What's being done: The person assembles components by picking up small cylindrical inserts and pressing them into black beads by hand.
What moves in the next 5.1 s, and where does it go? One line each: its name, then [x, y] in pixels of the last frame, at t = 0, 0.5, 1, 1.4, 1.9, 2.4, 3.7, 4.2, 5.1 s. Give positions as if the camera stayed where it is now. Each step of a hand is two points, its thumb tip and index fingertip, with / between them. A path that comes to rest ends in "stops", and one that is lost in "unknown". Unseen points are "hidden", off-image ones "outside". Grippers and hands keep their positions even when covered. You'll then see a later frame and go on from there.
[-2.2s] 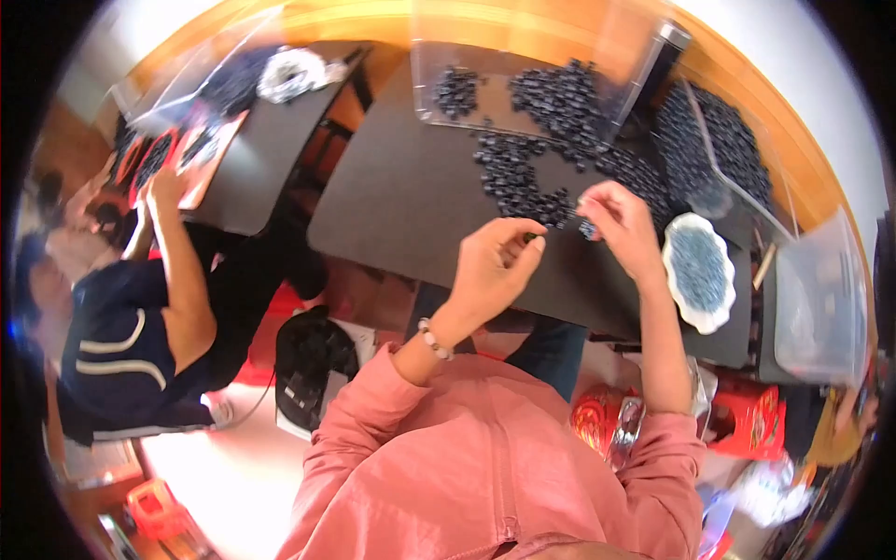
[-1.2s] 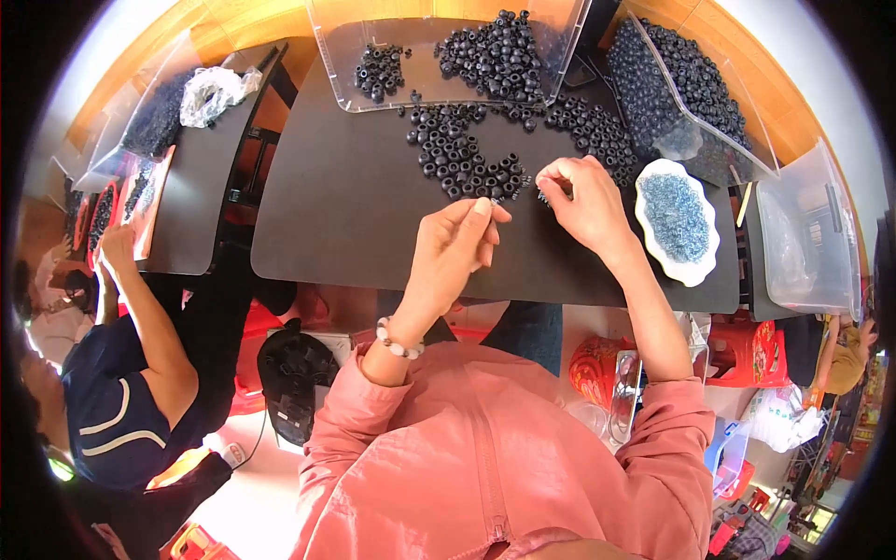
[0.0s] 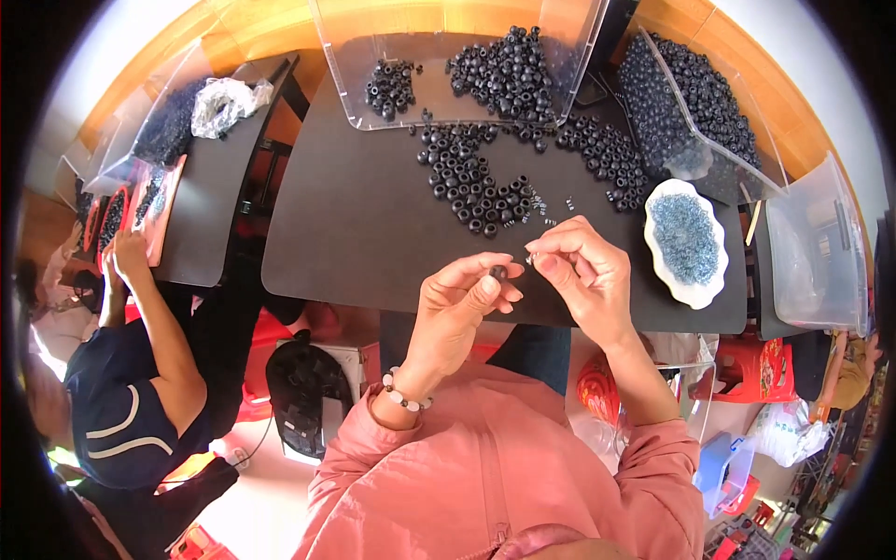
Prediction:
black bead: [498, 273] [498, 290] [494, 287] [442, 256] [448, 260] [539, 309] [539, 257] [522, 271] [517, 291]
small metal spring: [529, 259] [503, 287] [468, 269] [442, 256] [448, 260] hidden hidden hidden hidden
black cylindrical insert: hidden hidden hidden hidden hidden hidden [550, 172] [541, 268] [537, 292]
left hand: [489, 278]/[505, 251] [493, 298]/[502, 275] [484, 290]/[494, 273] [427, 262]/[448, 245] [429, 265]/[455, 252] [526, 299]/[544, 305] [531, 261]/[545, 253] [519, 280]/[524, 259] [522, 302]/[519, 281]
right hand: [537, 262]/[536, 253] [512, 296]/[509, 277] [516, 303]/[506, 283] [550, 183]/[545, 177] [499, 179]/[500, 169] [495, 162]/[492, 154] [561, 174]/[548, 166] [549, 273]/[550, 267] [544, 299]/[545, 290]

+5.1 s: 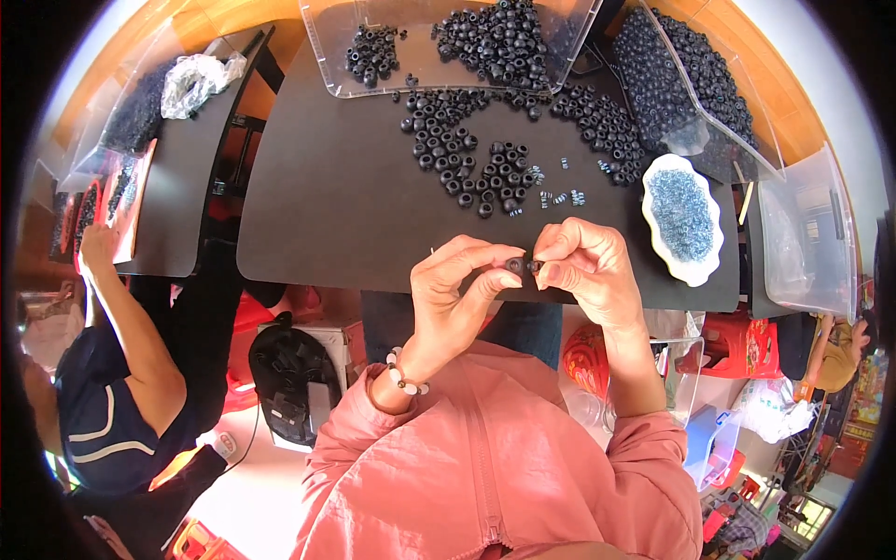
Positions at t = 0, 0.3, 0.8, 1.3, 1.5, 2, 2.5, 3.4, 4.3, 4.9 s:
black bead: [514, 265] [521, 273] [524, 295] [549, 381] [516, 281] [509, 261] hidden hidden hidden hidden
black cylindrical insert: [535, 266] [532, 273] [535, 294] hidden hidden hidden hidden hidden hidden hidden
left hand: [520, 277]/[516, 254] [519, 283]/[519, 258] [519, 310]/[524, 282] [510, 371]/[559, 358] [491, 284]/[520, 263] [507, 273]/[502, 249] [498, 266]/[502, 246] [487, 262]/[495, 253] [491, 255]/[500, 245] [490, 254]/[499, 244]
right hand: [544, 274]/[544, 263] [539, 278]/[539, 269] [540, 297]/[518, 284] [566, 390]/[549, 376] [536, 278]/[524, 294] [547, 238]/[519, 257] [611, 199]/[609, 198] [534, 157]/[525, 142] [536, 139]/[539, 121] [542, 131]/[552, 123]

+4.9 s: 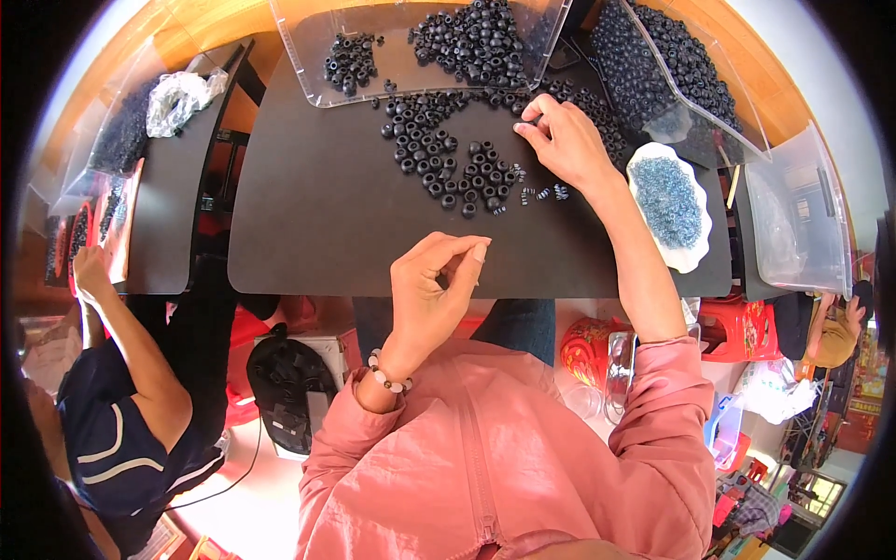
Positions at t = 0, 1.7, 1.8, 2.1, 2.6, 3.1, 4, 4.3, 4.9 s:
black bead: hidden [476, 260] [476, 260] [472, 261] [492, 271] [496, 287] [460, 245] [407, 205] [417, 203]
small metal spring: hidden hidden hidden [525, 195] [496, 268] [482, 260] [460, 245] [407, 205] hidden
left hand: [476, 254]/[484, 243] [450, 252]/[478, 244] [450, 252]/[480, 247] [442, 252]/[478, 250] [469, 271]/[495, 250] [484, 289]/[497, 264] [452, 250]/[466, 233] [389, 211]/[409, 196] [400, 201]/[417, 186]
right hand: [522, 129]/[532, 120] [530, 207]/[532, 195] [530, 206]/[532, 195] [530, 204]/[531, 194] [503, 277]/[504, 265] [509, 293]/[512, 276] [539, 162]/[536, 167] [487, 161]/[476, 153] [491, 172]/[471, 163]

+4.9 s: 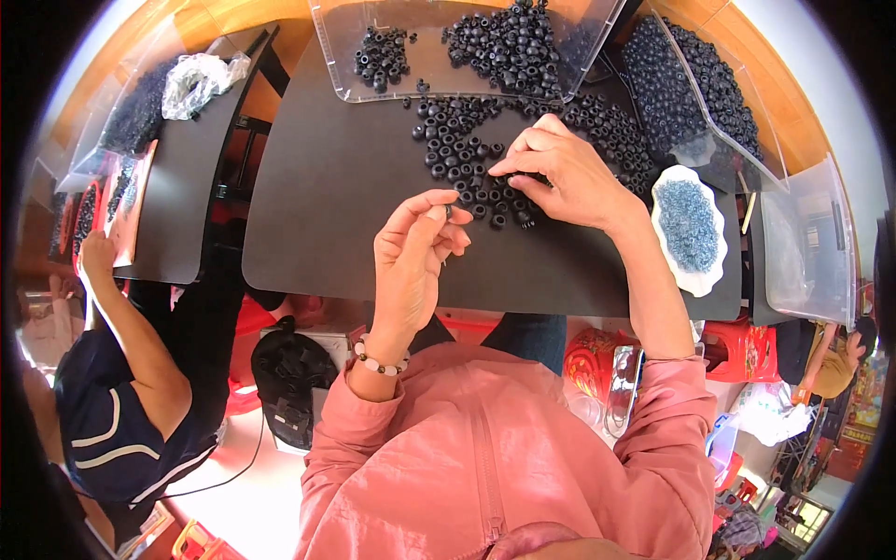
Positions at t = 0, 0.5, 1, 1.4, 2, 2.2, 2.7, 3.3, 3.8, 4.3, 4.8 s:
black bead: [448, 211] [462, 181] [482, 173] [462, 183] [470, 197] [474, 202] [482, 214] [468, 232] [469, 242] [455, 244] [431, 232]
small metal spring: hidden hidden hidden hidden hidden hidden hidden hidden hidden [455, 244] [431, 232]
left hand: [432, 208]/[449, 194] [458, 180]/[463, 182] [482, 173]/[479, 187] [456, 179]/[466, 191] [491, 195]/[504, 213] [493, 196]/[509, 213] [467, 211]/[497, 209] [445, 228]/[468, 207] [454, 253]/[469, 220] [444, 257]/[454, 225] [427, 236]/[437, 219]
right hand: [521, 183]/[502, 173] [511, 179]/[505, 161] [504, 186]/[498, 167] [514, 184]/[508, 167] [503, 209]/[506, 195] [505, 209]/[508, 195] [538, 158]/[533, 151] [548, 137]/[536, 123] [550, 150]/[534, 132] [564, 141]/[561, 127] [551, 166]/[550, 153]

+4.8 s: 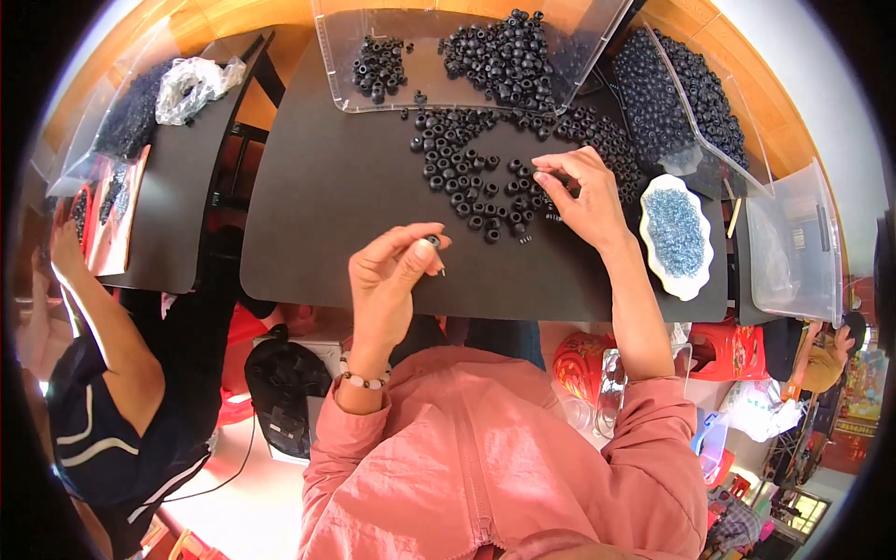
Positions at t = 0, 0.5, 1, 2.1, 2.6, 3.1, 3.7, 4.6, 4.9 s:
black bead: [431, 241] [443, 240] [438, 244] [430, 249] [474, 281] [486, 284] [499, 289] [529, 315] [531, 321]
small metal spring: [431, 241] [435, 242] [438, 244] [430, 249] [474, 281] [486, 285] [500, 289] hidden hidden
black cylindrical insert: hidden hidden hidden [543, 179] [543, 179] [536, 176] [556, 257] [540, 315] [542, 319]
left hand: [428, 245]/[437, 228] [440, 243]/[448, 229] [434, 247]/[445, 233] [425, 251]/[436, 236] [460, 284]/[477, 268] unknown
right hand: [544, 176]/[543, 163] [496, 133]/[465, 120] [558, 131]/[548, 119] [595, 192]/[595, 187] [581, 183]/[576, 176] [551, 180]/[546, 172] [567, 254]/[553, 244] [547, 321]/[545, 307] [548, 329]/[547, 315]

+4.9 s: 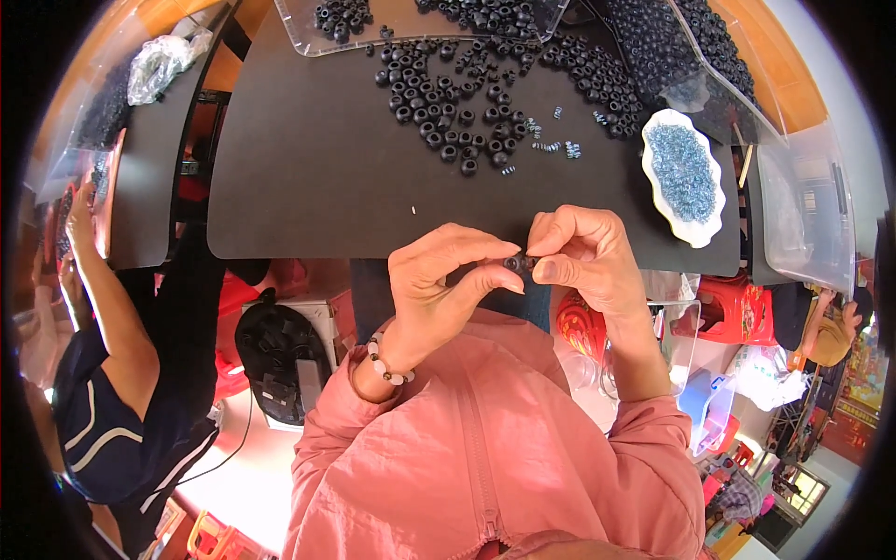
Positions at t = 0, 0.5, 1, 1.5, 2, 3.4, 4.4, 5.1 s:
black bead: [515, 263] [522, 280] [537, 320] [530, 267] hidden hidden hidden hidden
black cylindrical insert: [529, 262] [532, 279] [545, 319] hidden hidden hidden hidden hidden
black bead: hidden hidden hidden hidden hidden [499, 224] [548, 147] [505, 169]
left hand: [508, 275]/[507, 248] [519, 297]/[517, 263] [537, 339]/[541, 305] [533, 287]/[532, 252] [469, 202]/[482, 209] [496, 231]/[497, 204] [535, 166]/[540, 134] [501, 141]/[517, 176]
right hand: [535, 273]/[534, 256] [533, 292]/[534, 267] [557, 339]/[538, 314] [554, 278]/[533, 272] [722, 50]/[726, 48] [511, 224]/[503, 212] [560, 147]/[554, 151] [551, 148]/[555, 139]

